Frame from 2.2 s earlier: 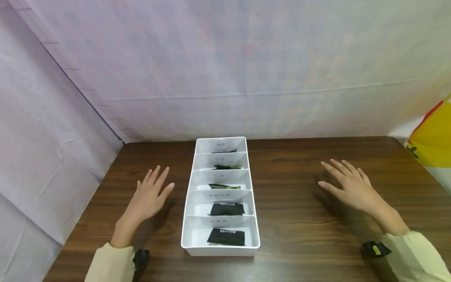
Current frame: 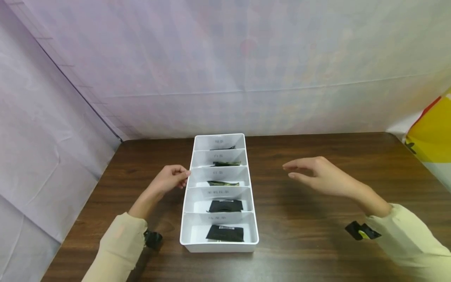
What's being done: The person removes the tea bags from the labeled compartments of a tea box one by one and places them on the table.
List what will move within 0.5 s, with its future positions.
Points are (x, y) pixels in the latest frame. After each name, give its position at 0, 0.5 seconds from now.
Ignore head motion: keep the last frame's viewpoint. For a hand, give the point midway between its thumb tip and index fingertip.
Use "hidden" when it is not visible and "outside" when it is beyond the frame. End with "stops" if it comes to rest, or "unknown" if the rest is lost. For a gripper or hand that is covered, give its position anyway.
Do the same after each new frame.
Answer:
right hand: (291, 171) (264, 193)

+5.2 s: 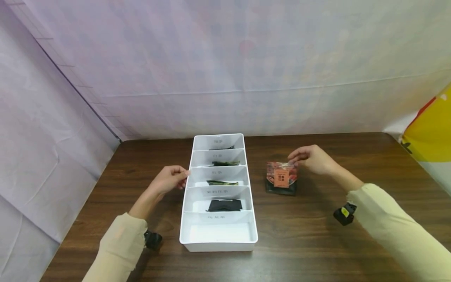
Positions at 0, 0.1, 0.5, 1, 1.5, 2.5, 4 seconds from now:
orange and black tea bag: (282, 178) (281, 178) (279, 181) (279, 181) (279, 181) (271, 167) (264, 153)
right hand: (298, 160) (297, 160) (296, 158) (292, 172) (288, 180) (280, 166) (272, 151)

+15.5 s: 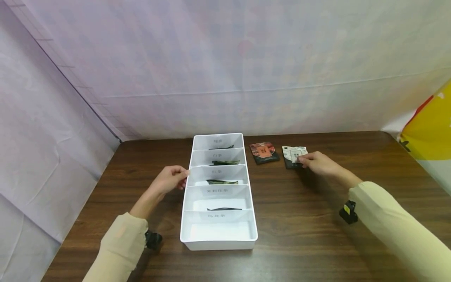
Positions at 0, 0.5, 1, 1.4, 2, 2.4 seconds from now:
right hand: (303, 157) (301, 151) (300, 149) (300, 148) (295, 142) (285, 143)

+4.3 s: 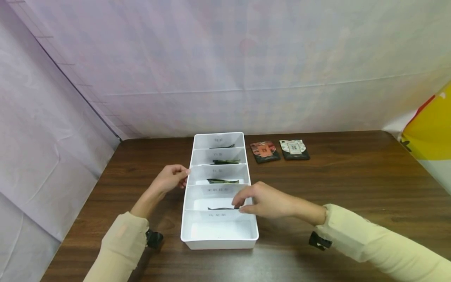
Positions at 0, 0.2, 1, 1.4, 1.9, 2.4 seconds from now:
green and black tea bag: (225, 208) (226, 208) (228, 205) (229, 202) (233, 195) (235, 189)
right hand: (243, 206) (243, 207) (246, 199) (248, 190) (251, 181) (253, 176)

